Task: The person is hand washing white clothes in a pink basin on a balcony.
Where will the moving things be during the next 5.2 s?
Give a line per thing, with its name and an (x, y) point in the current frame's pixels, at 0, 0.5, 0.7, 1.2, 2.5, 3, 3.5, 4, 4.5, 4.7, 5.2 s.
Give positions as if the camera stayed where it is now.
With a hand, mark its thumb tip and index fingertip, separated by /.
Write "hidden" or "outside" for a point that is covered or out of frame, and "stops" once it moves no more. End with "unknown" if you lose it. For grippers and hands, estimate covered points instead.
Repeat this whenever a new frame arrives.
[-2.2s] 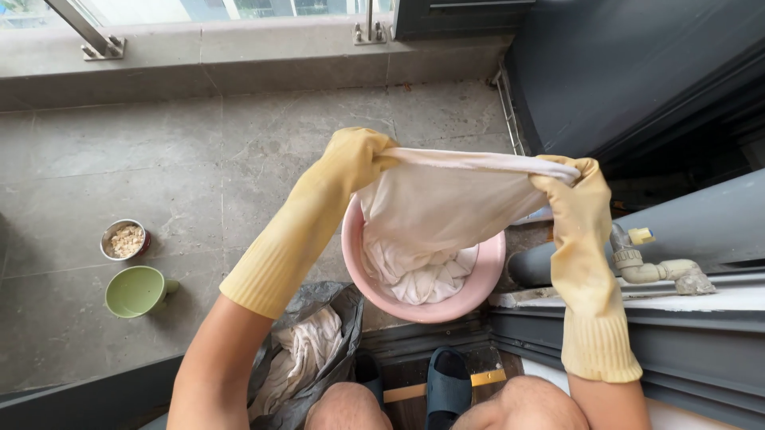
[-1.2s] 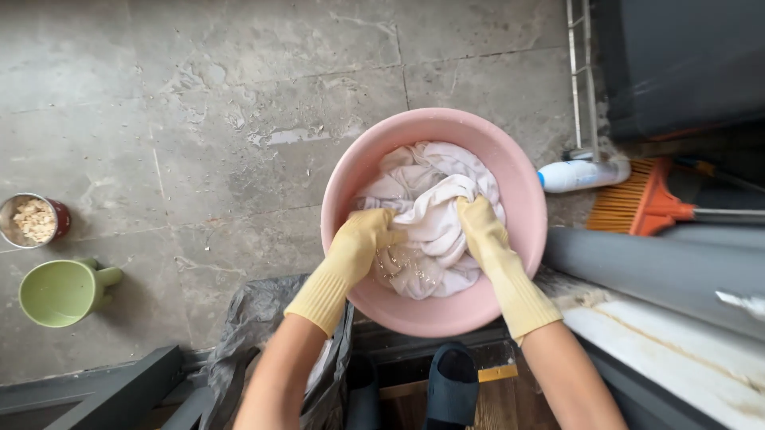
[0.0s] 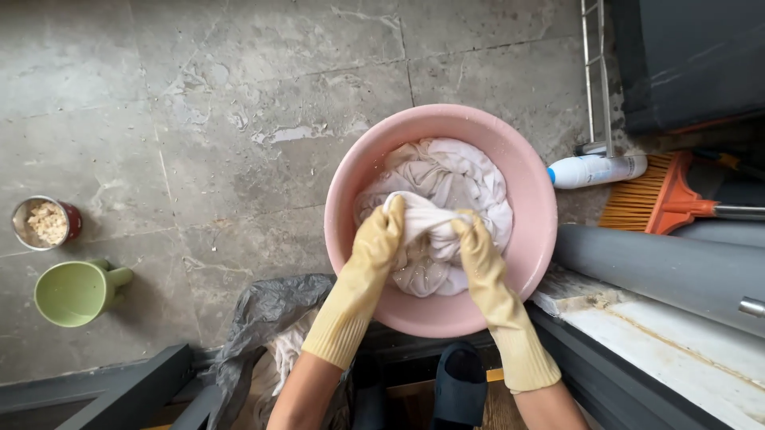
wet white clothes: (428, 223) (436, 216) (439, 211) (442, 216) (458, 229) (466, 270) (452, 247) (439, 236) (440, 223) (439, 218) (442, 204)
left hand: (403, 204)/(404, 212) (423, 205)/(429, 221) (422, 205)/(428, 222) (429, 218)/(430, 228) (443, 224)/(451, 200) (392, 182)/(410, 162) (398, 269)/(408, 255) (404, 305)/(410, 288) (422, 256)/(422, 203) (413, 251)/(413, 204) (428, 261)/(426, 221)
right hand: (457, 228)/(458, 218) (433, 217)/(439, 223) (431, 233)/(436, 239) (436, 206)/(442, 211) (458, 260)/(463, 224) (584, 192)/(578, 185) (497, 264)/(490, 239) (474, 315)/(472, 297) (440, 239)/(456, 191) (440, 237)/(464, 194) (437, 253)/(454, 218)

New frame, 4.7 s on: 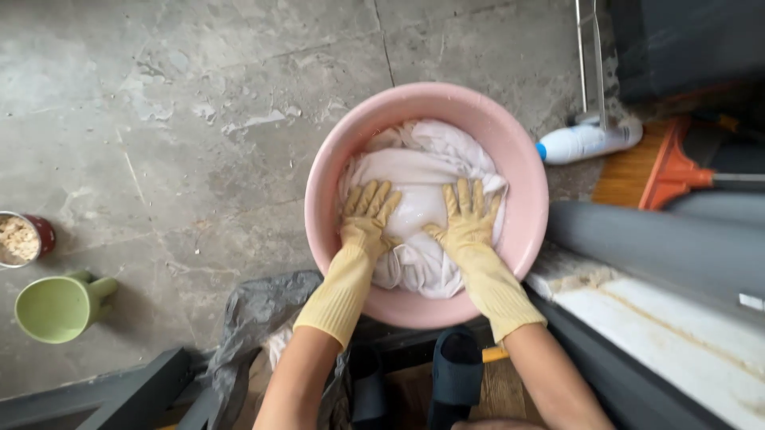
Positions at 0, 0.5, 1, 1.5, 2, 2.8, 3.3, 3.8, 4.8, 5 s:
wet white clothes: (421, 205) (423, 191) (420, 197) (426, 192) (432, 201) (440, 195) (443, 196) (423, 242) stops
left hand: (399, 240)/(396, 192) (414, 249)/(410, 209) (419, 236)/(419, 208) (416, 216)/(420, 173) (409, 164)/(408, 163) (430, 178)/(431, 146) (426, 192)/(429, 164) (422, 237)/(425, 204) (503, 276)/(505, 232) (490, 280)/(497, 241)
right hand: (425, 224)/(447, 178) (423, 241)/(439, 203) (431, 240)/(432, 193) (427, 217)/(439, 179) (433, 258)/(459, 218) (439, 228)/(463, 189) (454, 224)/(463, 207) (454, 248)/(472, 216) (705, 409)/(712, 413) (682, 407)/(705, 412)

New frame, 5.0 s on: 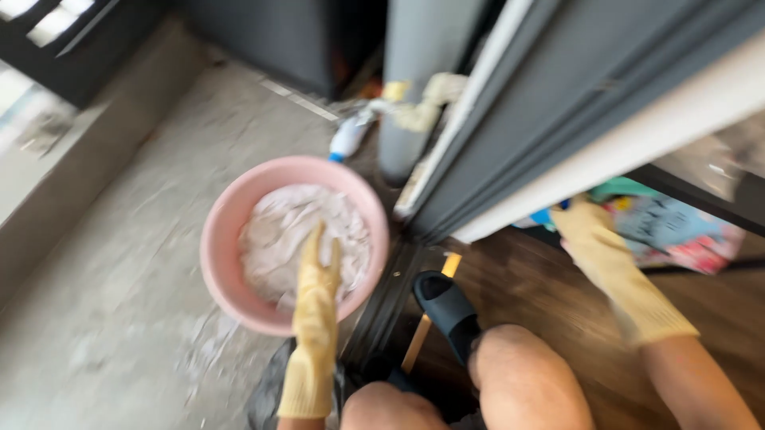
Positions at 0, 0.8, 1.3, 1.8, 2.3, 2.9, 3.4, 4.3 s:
blue and white detergent bottle: (540, 217) (363, 271) (267, 264) (244, 293) (248, 281) (255, 274) stops
dark blue bottle cap: hidden (397, 244) (278, 231) (262, 257) (280, 231) (359, 202) (352, 209) (350, 209)
left hand: (337, 244)/(321, 221) (393, 278)/(351, 241) (296, 276)/(272, 241) (270, 302)/(249, 268) (269, 295)/(247, 260) (263, 294)/(240, 262) (253, 305)/(234, 272) (250, 300)/(238, 274)
right hand: (552, 203)/(577, 192) (383, 250)/(389, 234) (289, 229)/(267, 236) (256, 271)/(251, 256) (292, 233)/(273, 242) (353, 208)/(350, 190) (346, 214)/(343, 198) (344, 214)/(341, 199)

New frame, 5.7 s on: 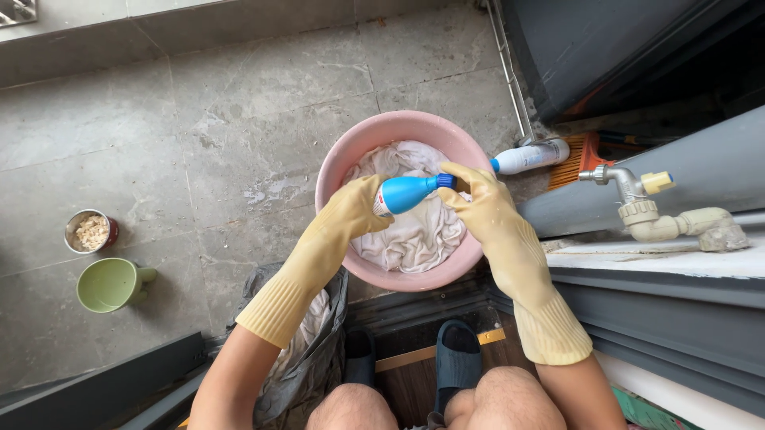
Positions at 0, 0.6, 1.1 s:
blue and white detergent bottle: (387, 197) (398, 191) (432, 197)
dark blue bottle cap: (445, 182) (449, 177) (485, 198)
left hand: (388, 223)/(392, 183) (405, 222)/(408, 193) (420, 216)/(436, 175)
right hand: (440, 195)/(445, 167) (449, 186)/(448, 159) (475, 190)/(484, 200)

